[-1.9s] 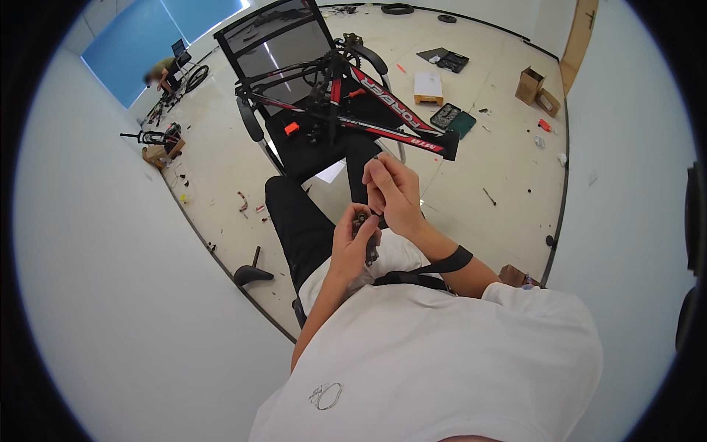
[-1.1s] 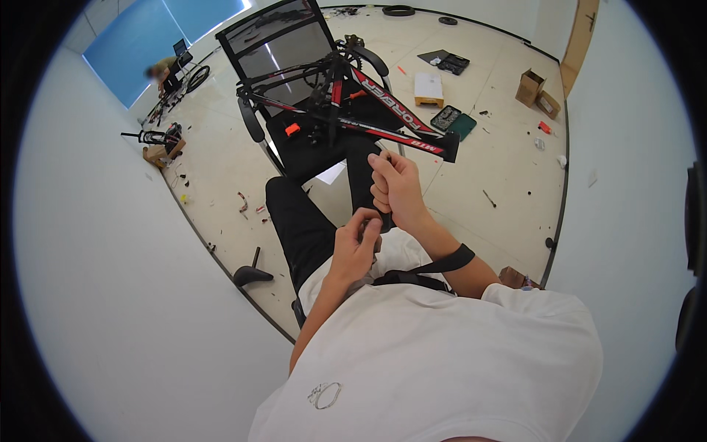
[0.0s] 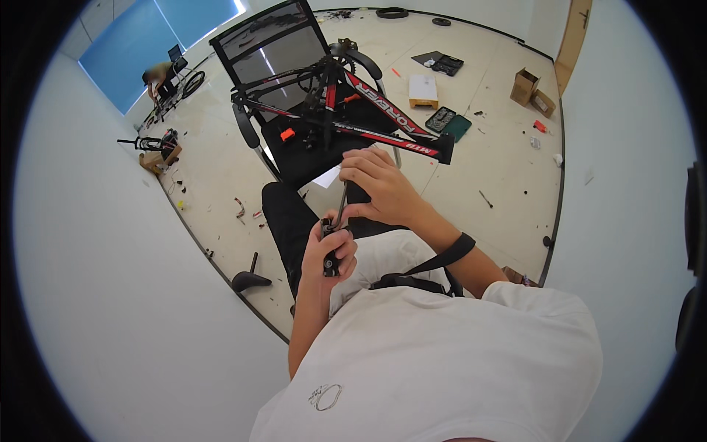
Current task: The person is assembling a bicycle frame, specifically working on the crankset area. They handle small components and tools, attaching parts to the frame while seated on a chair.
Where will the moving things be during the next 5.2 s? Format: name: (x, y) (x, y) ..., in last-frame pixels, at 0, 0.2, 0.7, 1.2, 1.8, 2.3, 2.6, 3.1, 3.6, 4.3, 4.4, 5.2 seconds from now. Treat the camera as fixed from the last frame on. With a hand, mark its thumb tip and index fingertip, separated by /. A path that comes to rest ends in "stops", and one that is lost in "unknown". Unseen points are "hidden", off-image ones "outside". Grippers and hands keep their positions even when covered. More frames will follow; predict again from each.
black disc brake caliper: (330, 249) (336, 249) (362, 246) (364, 234) (331, 240) (302, 244) (342, 247) (304, 238) (333, 247) (348, 248) (353, 247) (340, 251)
long hex key: (344, 199) (352, 197) (365, 195) (378, 193) (349, 202) (326, 210) (336, 186) (317, 238) (331, 216) (351, 186) (346, 191) (362, 197)
left hand: (336, 229)/(337, 221) (347, 229)/(343, 222) (359, 215)/(364, 227) (375, 224)/(366, 224) (335, 209)/(338, 218) (291, 208)/(299, 217) (342, 213)/(347, 224) (292, 208)/(302, 214) (333, 215)/(337, 221) (351, 217)/(354, 226) (354, 219)/(360, 227) (344, 218)/(350, 227)
right hand: (342, 214)/(346, 178) (349, 213)/(353, 179) (358, 168)/(371, 178) (355, 165)/(375, 186) (328, 273)/(335, 269) (338, 230)/(333, 230) (343, 193)/(329, 195) (346, 267)/(329, 261) (360, 238)/(326, 235) (357, 186)/(336, 179) (352, 194)/(331, 195) (364, 173)/(355, 141)

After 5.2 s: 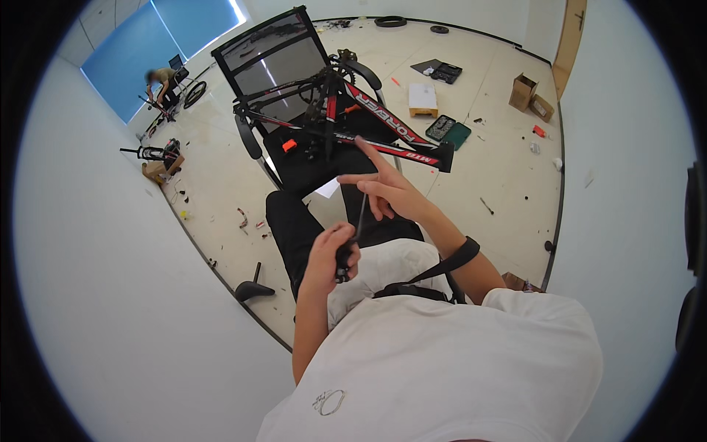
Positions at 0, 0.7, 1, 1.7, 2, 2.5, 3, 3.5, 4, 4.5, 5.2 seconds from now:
black disc brake caliper: (342, 259) (338, 255) (322, 244) (347, 258) (337, 252) (332, 256) (328, 256) (360, 255) (363, 259) (355, 248) (330, 253)
long hex key: (363, 206) (362, 271) (314, 247) (336, 210) (344, 198) (354, 214) (345, 207) (376, 223) (378, 221) (379, 219) (344, 208)
left hand: (346, 227)/(352, 236) (338, 220)/(345, 231) (313, 213)/(322, 222) (346, 225)/(351, 234) (335, 221)/(340, 232) (332, 221)/(341, 237) (330, 223)/(337, 234) (367, 232)/(369, 235) (365, 231)/(371, 238) (372, 239)/(368, 241) (325, 223)/(338, 225)
right hand: (365, 183)/(357, 151) (365, 218)/(364, 220) (336, 291)/(303, 277) (342, 235)/(318, 207) (349, 232)/(335, 215) (347, 232)/(354, 214) (351, 219)/(346, 178) (369, 174)/(388, 189) (354, 194)/(373, 209) (378, 161)/(391, 184) (342, 230)/(347, 199)

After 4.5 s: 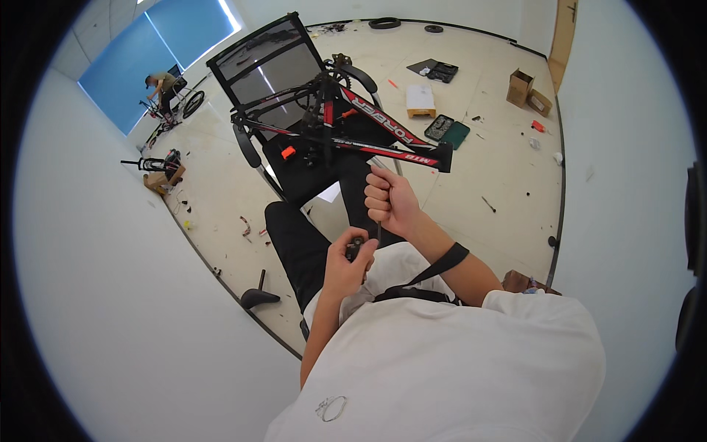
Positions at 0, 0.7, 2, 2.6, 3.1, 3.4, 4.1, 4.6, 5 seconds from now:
black disc brake caliper: (356, 253) (331, 259) (361, 261) (354, 259) (362, 262) (364, 262) (361, 266) (358, 264) (329, 258)
long hex key: (379, 223) (343, 214) hidden hidden hidden hidden (372, 183) (372, 217) (347, 219)
left hand: (372, 243)/(369, 246) (324, 229)/(338, 231) (365, 232)/(366, 239) (357, 231)/(359, 237) (365, 232)/(370, 238) (367, 234)/(370, 238) (367, 237)/(369, 241) (364, 237)/(367, 241) (325, 235)/(337, 232)
right hand: (375, 166)/(389, 188) (342, 236)/(346, 205) (365, 181)/(374, 200) (366, 178)/(377, 199) (364, 178)/(376, 200) (364, 177)/(376, 199) (368, 178)/(375, 205) (364, 177)/(364, 186) (341, 240)/(349, 214)

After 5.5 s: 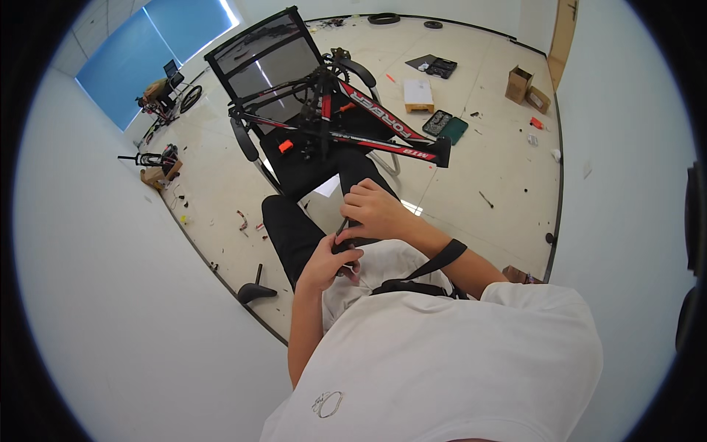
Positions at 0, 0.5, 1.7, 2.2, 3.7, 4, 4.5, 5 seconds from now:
black disc brake caliper: (345, 256) (351, 252) (356, 251) (364, 254) (332, 250) (336, 246) (358, 247) (357, 243)
long hex key: (345, 222) (346, 212) (363, 201) (370, 185) (346, 208) (341, 200) (375, 186) (375, 184)
left hand: (361, 253)/(356, 247) (361, 240)/(355, 236) (344, 223)/(358, 237) (365, 227)/(368, 227) (330, 226)/(338, 222) (331, 222)/(341, 221) (366, 228)/(369, 235) (367, 235)/(367, 233)
right hand: (343, 238)/(353, 216) (345, 225)/(351, 202) (357, 176)/(341, 181) (349, 183)/(367, 193) (344, 225)/(351, 202) (347, 214)/(344, 175) (357, 181)/(373, 193) (355, 182)/(377, 190)

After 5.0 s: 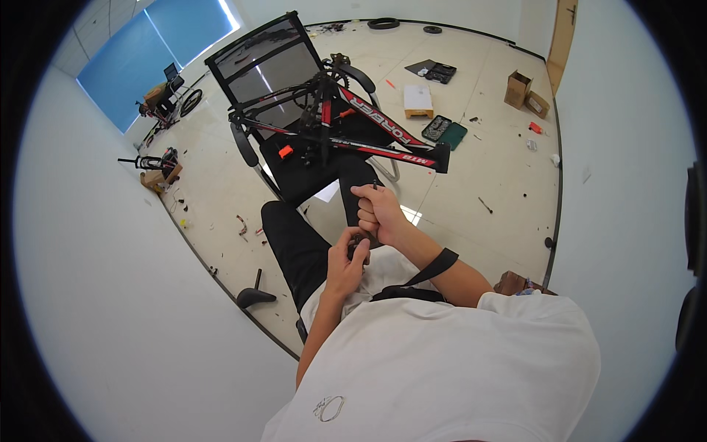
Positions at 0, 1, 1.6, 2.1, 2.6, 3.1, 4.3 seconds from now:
black disc brake caliper: (357, 249) (355, 257) (331, 254) (327, 249) (296, 252) (300, 253) (289, 249)
long hex key: (374, 190) (372, 215) (344, 213) (348, 218) (319, 243) (328, 251) (316, 253)
left hand: (367, 241)/(366, 239) (362, 239)/(362, 237) (345, 248)/(340, 236) (310, 229)/(339, 217) (288, 234)/(295, 234) (293, 231)/(297, 240) (280, 227)/(287, 237)
right hand: (355, 188)/(376, 196) (357, 183)/(366, 184) (342, 237)/(347, 206) (339, 231)/(363, 220) (320, 245)/(329, 253) (326, 260)/(343, 258) (327, 266)/(327, 261)

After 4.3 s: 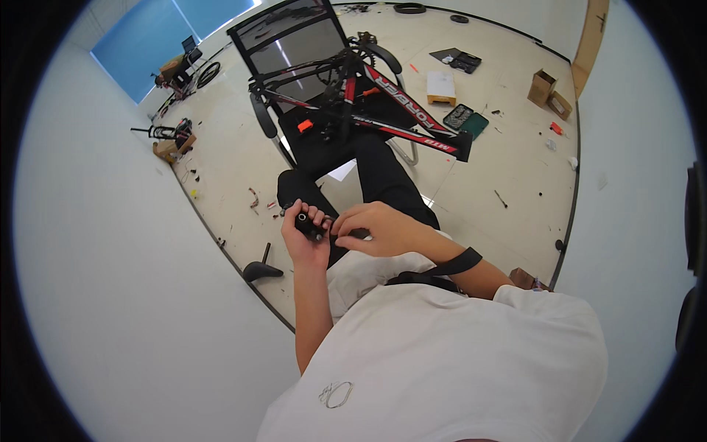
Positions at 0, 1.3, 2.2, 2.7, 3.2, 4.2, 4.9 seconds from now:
black disc brake caliper: (305, 224) (311, 227) (306, 219) (325, 225) (334, 219) (309, 221) (339, 206)
long hex key: (334, 230) (331, 268) (354, 211) (361, 220) (355, 206) (350, 247) (360, 183)
left hand: (298, 201)/(304, 212) (306, 202)/(312, 211) (280, 202)/(303, 208) (314, 200)/(323, 212) (329, 205)/(337, 211) (294, 198)/(306, 204) (319, 192)/(345, 190)
right hand: (344, 245)/(345, 240) (351, 233)/(352, 242) (369, 227)/(373, 227) (367, 229)/(364, 221) (358, 216)/(352, 203) (359, 257)/(350, 255) (355, 189)/(364, 180)

